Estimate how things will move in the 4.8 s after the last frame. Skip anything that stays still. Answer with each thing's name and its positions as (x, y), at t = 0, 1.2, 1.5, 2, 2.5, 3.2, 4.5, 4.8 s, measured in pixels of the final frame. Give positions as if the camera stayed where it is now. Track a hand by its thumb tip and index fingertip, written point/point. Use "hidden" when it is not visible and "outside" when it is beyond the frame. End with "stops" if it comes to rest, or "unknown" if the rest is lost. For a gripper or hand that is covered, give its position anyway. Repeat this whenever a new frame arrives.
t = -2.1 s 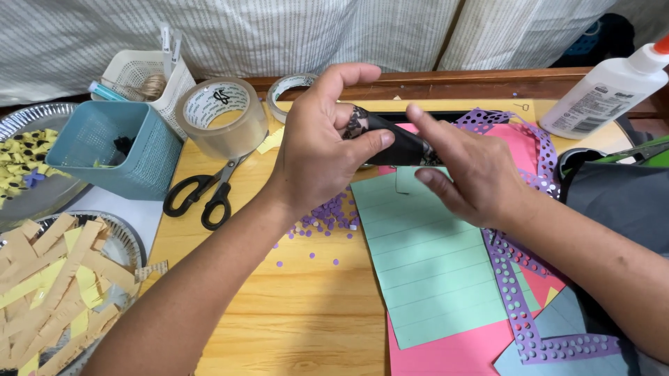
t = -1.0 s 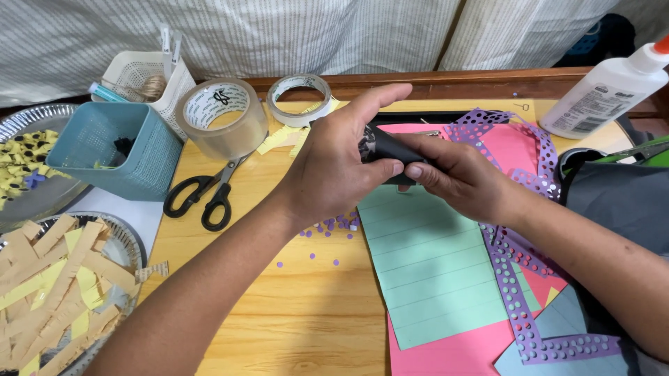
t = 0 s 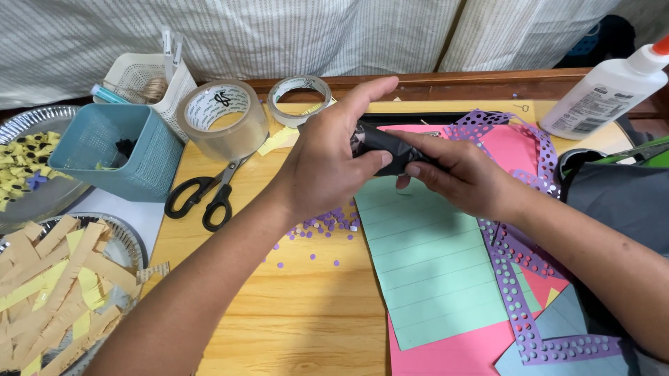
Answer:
black patterned paper cone: (389, 149) (386, 108) (379, 111) (375, 95) (456, 173) (467, 90) (456, 111) (458, 111)
left hand: (379, 153)/(395, 82) (346, 99)/(349, 93) (338, 95)/(338, 95) (332, 97)/(342, 98) (371, 108)/(396, 103) (403, 178)/(399, 147) (390, 144)/(386, 120) (387, 148)/(381, 111)
right hand: (412, 168)/(386, 136) (428, 136)/(394, 143) (448, 113)/(395, 138) (412, 176)/(391, 146) (423, 155)/(417, 128) (413, 168)/(408, 143) (455, 110)/(512, 36) (461, 106)/(503, 44)

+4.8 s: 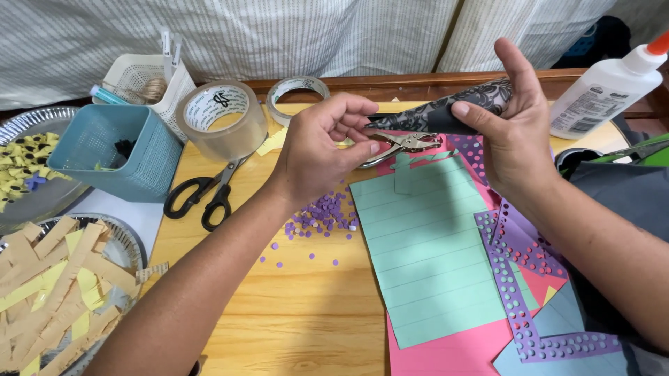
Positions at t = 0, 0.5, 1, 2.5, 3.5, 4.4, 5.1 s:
black patterned paper cone: (455, 111) (448, 112) (438, 123) (411, 195) (473, 74) (454, 72) (381, 126)
left hand: (384, 148)/(378, 112) (376, 132)/(376, 127) (402, 160)/(407, 145) (405, 175)/(410, 163) (400, 185)/(403, 148) (376, 122)/(375, 97) (363, 100)/(360, 110)
right hand: (457, 106)/(499, 45) (453, 106)/(496, 44) (424, 140)/(465, 51) (407, 197)/(413, 142) (439, 129)/(466, 99) (425, 133)/(436, 105) (416, 180)/(396, 140)

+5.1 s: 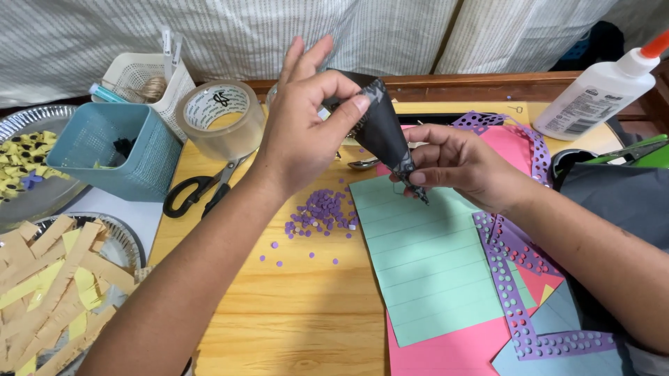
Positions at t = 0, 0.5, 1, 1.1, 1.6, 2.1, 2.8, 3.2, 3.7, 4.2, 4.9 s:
black patterned paper cone: (382, 127) (377, 135) (390, 127) (392, 129) (413, 154) (396, 133) (394, 117) (427, 90) (414, 109) (428, 136) (459, 203)
thin white tape roll: (295, 101) (295, 101) (295, 101) (295, 101) (295, 101) (295, 101) (295, 101) (295, 101) (295, 101) (295, 101) (317, 85)
yellow fringed paper strip: (304, 139) (304, 139) (304, 139) (304, 139) (304, 139) (304, 139) (304, 139) (304, 139) (304, 139) (308, 133) (313, 126)
left hand: (364, 101)/(361, 111) (361, 99)/(356, 116) (358, 98)/(357, 108) (355, 103)/(358, 118) (382, 122)/(375, 145) (390, 140)/(361, 150) (373, 136)/(375, 126) (416, 161)/(408, 117) (404, 163)/(391, 158) (404, 162)/(390, 142) (298, 115)/(305, 114)
right hand: (415, 180)/(396, 141) (412, 166)/(385, 149) (427, 149)/(398, 137) (430, 139)/(400, 137) (424, 134)/(390, 154) (416, 155)/(412, 109) (413, 177)/(392, 137) (411, 167)/(405, 147) (432, 141)/(475, 66) (424, 158)/(406, 141) (437, 135)/(441, 86)

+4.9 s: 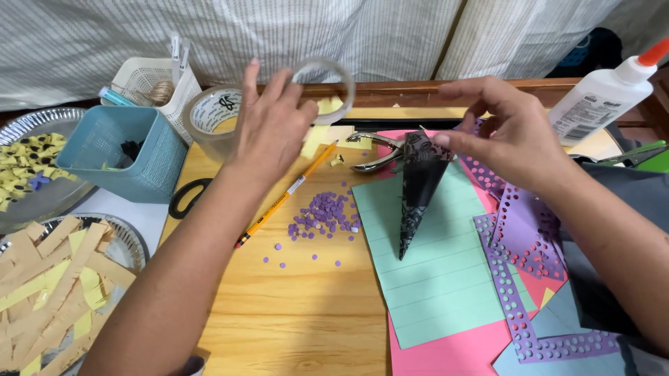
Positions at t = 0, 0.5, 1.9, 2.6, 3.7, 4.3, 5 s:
thin white tape roll: (322, 91) (409, 123) (398, 138) (383, 125) (381, 125) (377, 140) (376, 140)
yellow fringed paper strip: (317, 131) (338, 84) (316, 132) (290, 178) stops
left hand: (302, 119)/(309, 119) (385, 160)/(379, 138) (304, 130)/(314, 124) (395, 167)/(401, 163) (352, 155)/(363, 141) (345, 159)/(358, 156) (285, 108)/(299, 116)
right hand: (438, 140)/(442, 92) (453, 140)/(442, 107) (442, 141)/(435, 121) (414, 164)/(437, 132) (460, 138)/(460, 141) (440, 161)/(426, 154) (431, 173)/(415, 160)

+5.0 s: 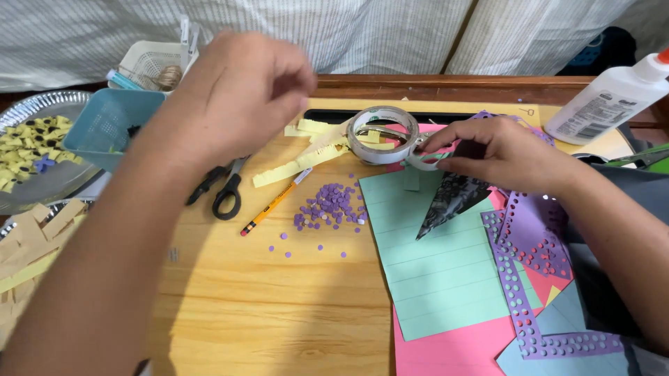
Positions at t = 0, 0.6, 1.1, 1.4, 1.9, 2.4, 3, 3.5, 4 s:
thin white tape roll: (383, 135) (383, 135) (383, 135) (383, 135) (383, 135) (383, 135) (383, 135) (383, 135) (364, 125)
black-handled scissors: (223, 184) (224, 179) (153, 181) (278, 125) (417, 151) hidden hidden (415, 151) (310, 135)
small white piece of tape: hidden hidden hidden hidden hidden hidden hidden (436, 162) (461, 131)
left hand: (295, 95)/(309, 103) (209, 197)/(200, 203) (139, 211)/(128, 174) (218, 128)/(252, 112) (411, 120)/(408, 119) (433, 111)/(416, 125) (441, 117)/(425, 124) (396, 124)/(415, 117) (281, 160)/(307, 119)
right hand: (439, 166)/(424, 153) (454, 148)/(439, 139) (449, 154)/(433, 139) (445, 151)/(428, 138) (444, 157)/(437, 150) (445, 161)/(440, 156) (445, 162)/(443, 160) (454, 158)/(453, 160) (481, 120)/(492, 98)

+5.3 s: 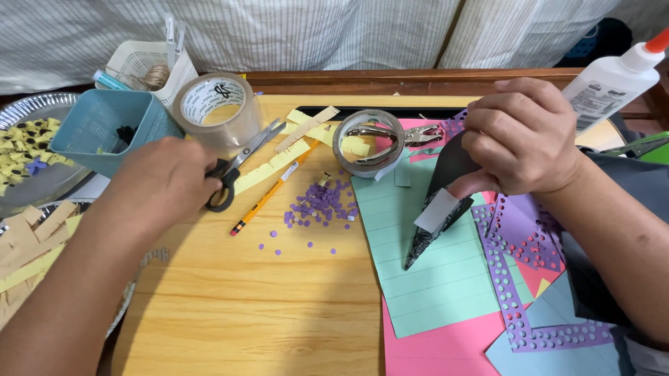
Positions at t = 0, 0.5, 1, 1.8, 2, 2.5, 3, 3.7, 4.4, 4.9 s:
black patterned paper cone: (447, 193) (447, 193) (447, 193) (433, 165) (425, 168) (423, 219) (421, 213) (420, 208) (424, 208) (427, 204)
small white piece of tape: (436, 211) (428, 227) (398, 150) (383, 112) (374, 109) (403, 162) (404, 152) (406, 155) (404, 158) (396, 152)
left hand: (214, 184)/(194, 191) (424, 223)/(417, 219) (388, 151)/(378, 160) (398, 194)/(379, 120) (392, 187)/(374, 115) (391, 213)/(406, 157) (392, 241)/(398, 155) (396, 230)/(399, 164) (393, 229)/(396, 165) (397, 223)/(389, 162)
right hand: (452, 205)/(480, 145) (442, 224)/(472, 158) (493, 99)/(499, 65) (453, 126)/(442, 93) (467, 87)/(455, 82) (436, 205)/(422, 199) (432, 206)/(418, 194) (435, 216)/(422, 191) (437, 232)/(423, 198) (444, 232)/(430, 194)

